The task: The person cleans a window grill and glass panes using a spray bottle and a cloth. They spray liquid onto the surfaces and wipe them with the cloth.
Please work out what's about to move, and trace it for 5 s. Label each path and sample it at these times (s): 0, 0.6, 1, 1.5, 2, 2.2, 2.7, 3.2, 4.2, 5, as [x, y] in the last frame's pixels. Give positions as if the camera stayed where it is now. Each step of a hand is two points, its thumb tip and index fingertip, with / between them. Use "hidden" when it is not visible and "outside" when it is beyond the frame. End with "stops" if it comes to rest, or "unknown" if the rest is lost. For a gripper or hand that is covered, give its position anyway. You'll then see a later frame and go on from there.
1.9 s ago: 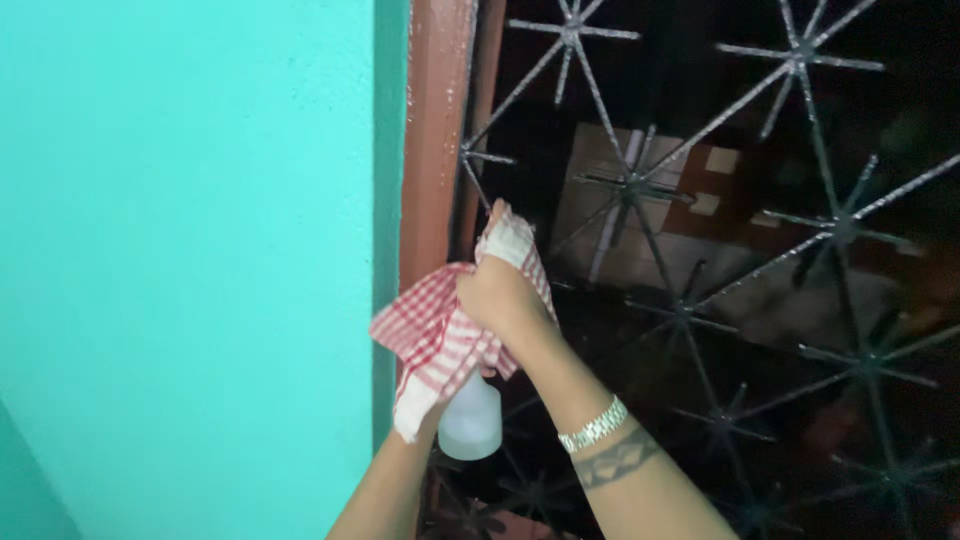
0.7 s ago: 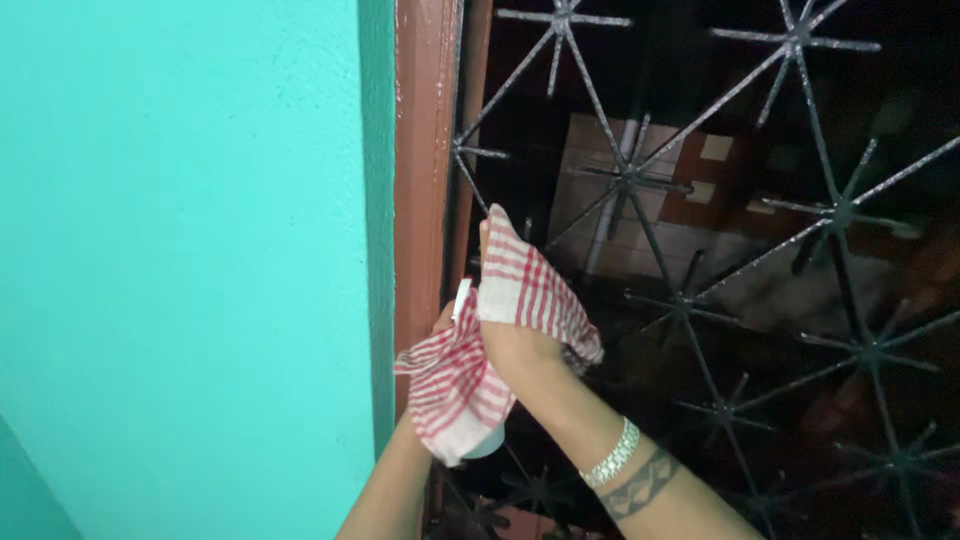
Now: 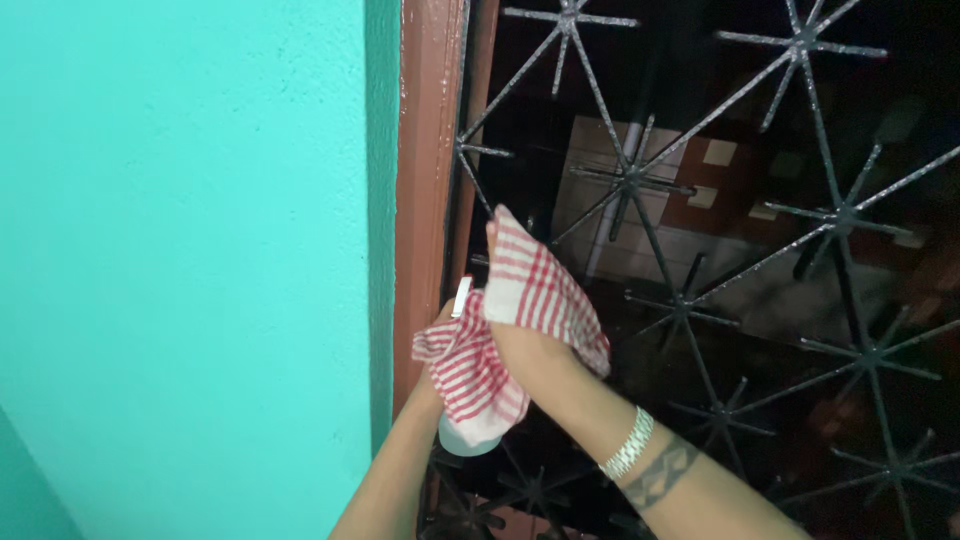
white plastic spray bottle: [466, 399] [467, 400] [473, 398] [475, 403] [472, 409] [479, 419] [468, 390] stops
red and white checkered cloth: [502, 326] [507, 335] [475, 306] [466, 372] [470, 308] [485, 334] [617, 224] [684, 218] [662, 215] [646, 187]
left hand: [477, 320]/[471, 297] [477, 321]/[475, 302] [475, 332]/[472, 310] [479, 350]/[478, 327] [488, 336]/[484, 311] [485, 341]/[482, 315] [485, 334]/[479, 311] [490, 334]/[484, 301] stops
right hand: [486, 272]/[499, 210] [492, 299]/[503, 232] [475, 255]/[511, 200] [459, 318]/[515, 248] [461, 272]/[479, 173] [489, 286]/[511, 213] [611, 222]/[625, 137] [683, 233]/[669, 151] [632, 212]/[662, 124] [630, 186]/[639, 164]

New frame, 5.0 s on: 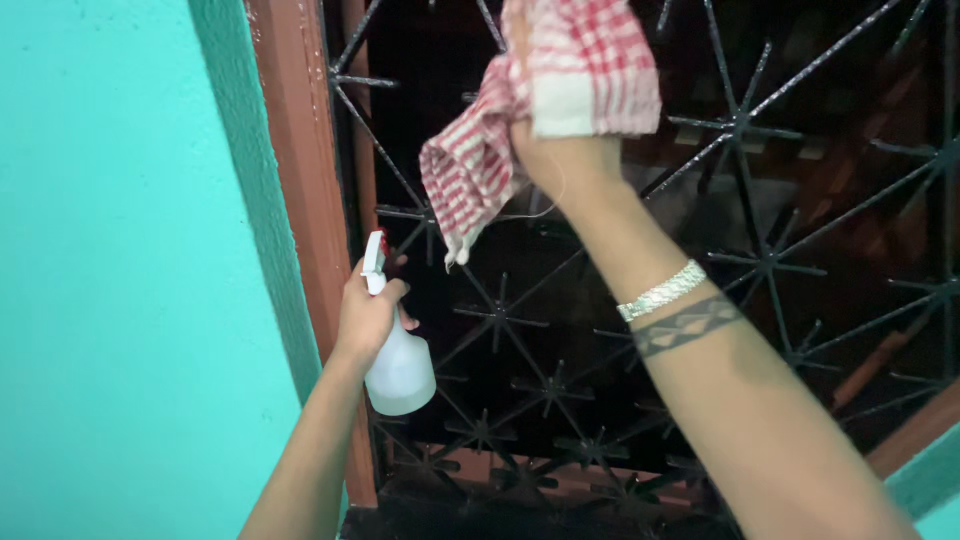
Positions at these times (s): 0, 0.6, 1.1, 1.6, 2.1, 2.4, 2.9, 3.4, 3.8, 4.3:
red and white checkered cloth: [540, 105] [516, 201] [522, 235] [557, 217] [588, 273] [618, 223] [588, 317] [624, 412] [571, 253] [514, 277]
right hand: [522, 104]/[531, 79] [485, 190]/[465, 133] [495, 229]/[476, 187] [548, 215]/[565, 140] [592, 289]/[567, 214] [599, 215]/[621, 136] [574, 337]/[557, 273] [626, 396]/[617, 376] [560, 267]/[557, 209] [505, 247]/[522, 222]

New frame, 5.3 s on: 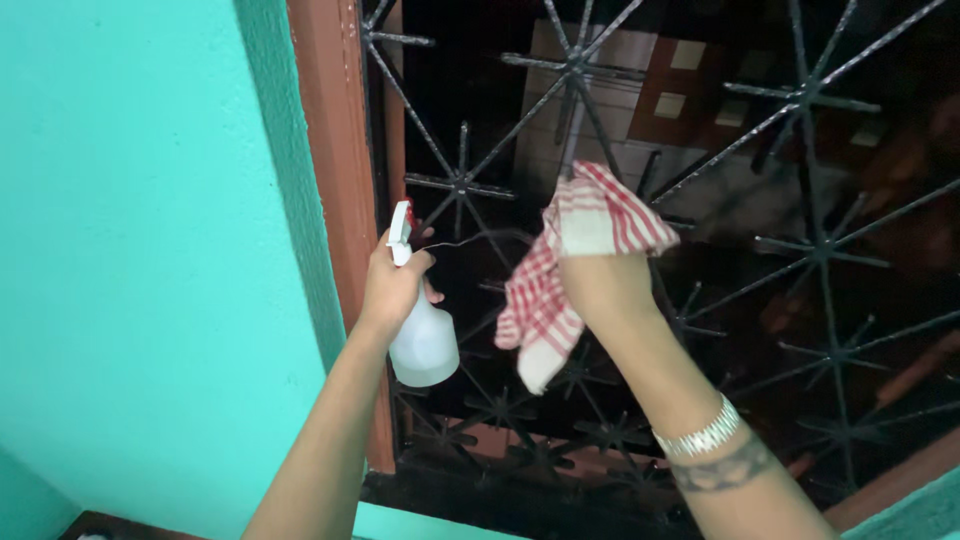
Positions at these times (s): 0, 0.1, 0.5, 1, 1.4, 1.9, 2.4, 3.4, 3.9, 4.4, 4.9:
red and white checkered cloth: [578, 258] [592, 268] [565, 239] [494, 248] [497, 262] [523, 272] [528, 276] [602, 294] [591, 287] [581, 291] [659, 328]
right hand: [565, 221]/[567, 198] [582, 235]/[584, 203] [554, 232]/[554, 181] [486, 206]/[495, 178] [487, 226]/[483, 205] [515, 225]/[501, 173] [513, 234]/[489, 169] [604, 275]/[597, 193] [592, 263]/[593, 189] [589, 256]/[568, 183] [663, 280]/[686, 195]

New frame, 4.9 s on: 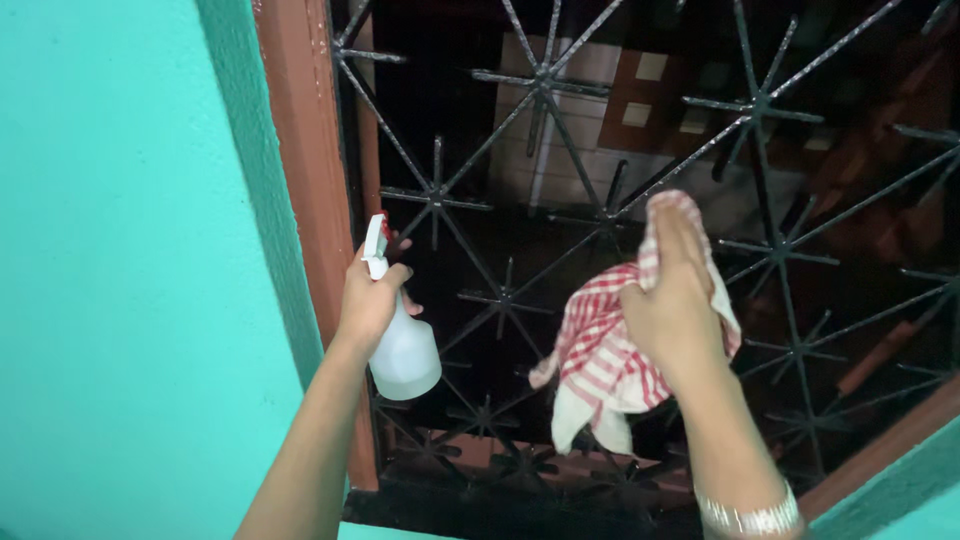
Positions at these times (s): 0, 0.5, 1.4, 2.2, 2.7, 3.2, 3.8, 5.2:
red and white checkered cloth: [630, 327] [612, 322] [617, 326] [676, 319] [666, 312] [656, 309] [733, 266] [722, 331]
right hand: [632, 281]/[649, 199] [610, 279]/[639, 212] [624, 275]/[627, 215] [653, 262]/[605, 238] [677, 301]/[652, 262] [647, 315]/[665, 280] [761, 261]/[787, 226] [729, 311]/[747, 227]

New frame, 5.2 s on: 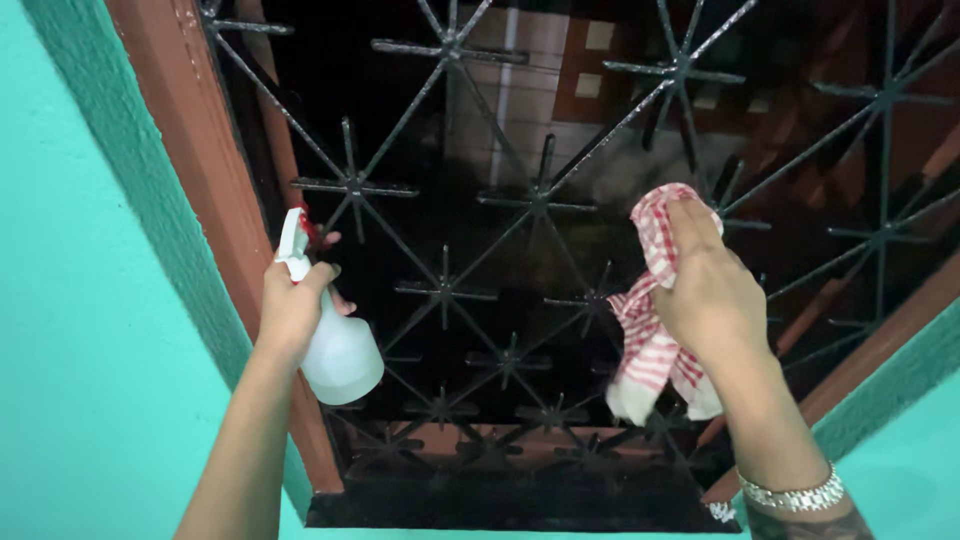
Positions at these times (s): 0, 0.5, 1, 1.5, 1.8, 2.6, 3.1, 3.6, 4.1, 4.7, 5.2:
white plastic spray bottle: [330, 328] [327, 334] [334, 320] [333, 325] [339, 326] [332, 325] [335, 323] [334, 322] [334, 325] [339, 357] [476, 360]
red and white checkered cloth: [660, 307] [677, 306] [670, 301] [652, 298] [692, 303] [725, 310] [730, 308] [737, 327] [726, 324] [723, 323] [709, 376]
left hand: [329, 268]/[325, 232] [326, 276]/[333, 245] [335, 264]/[343, 235] [333, 265]/[340, 240] [337, 268]/[343, 244] [332, 267]/[328, 239] [332, 267]/[334, 238] [332, 266]/[340, 240] [332, 269]/[332, 242] [336, 299]/[309, 251] [491, 294]/[472, 239]
right hand: [667, 286]/[680, 199] [677, 292]/[675, 194] [673, 267]/[679, 192] [650, 248]/[659, 199] [731, 286]/[716, 233] [724, 269]/[775, 215] [742, 253]/[752, 217] [740, 284]/[752, 223] [742, 288]/[768, 238] [741, 270]/[782, 223] [720, 301]/[741, 249]

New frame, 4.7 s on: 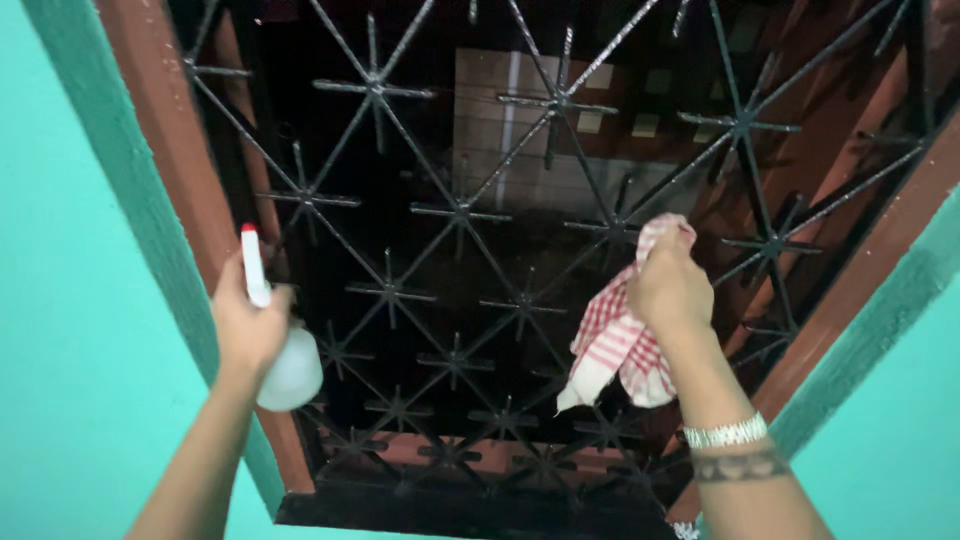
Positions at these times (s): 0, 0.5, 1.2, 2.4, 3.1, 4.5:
white plastic spray bottle: [279, 336] [391, 340] [432, 307] [436, 287] [427, 286] [425, 285]
red and white checkered cloth: [627, 321] [609, 366] [619, 357] [582, 337] [596, 362] [640, 341]
left hand: [279, 287]/[258, 245] [404, 284]/[392, 239] [448, 260]/[438, 219] [445, 222]/[425, 193] [453, 239]/[438, 224] [452, 238]/[440, 228]
right hand: [639, 273]/[675, 233] [617, 299]/[636, 254] [615, 301]/[632, 258] [605, 277]/[610, 251] [612, 297]/[642, 266] [662, 284]/[673, 285]

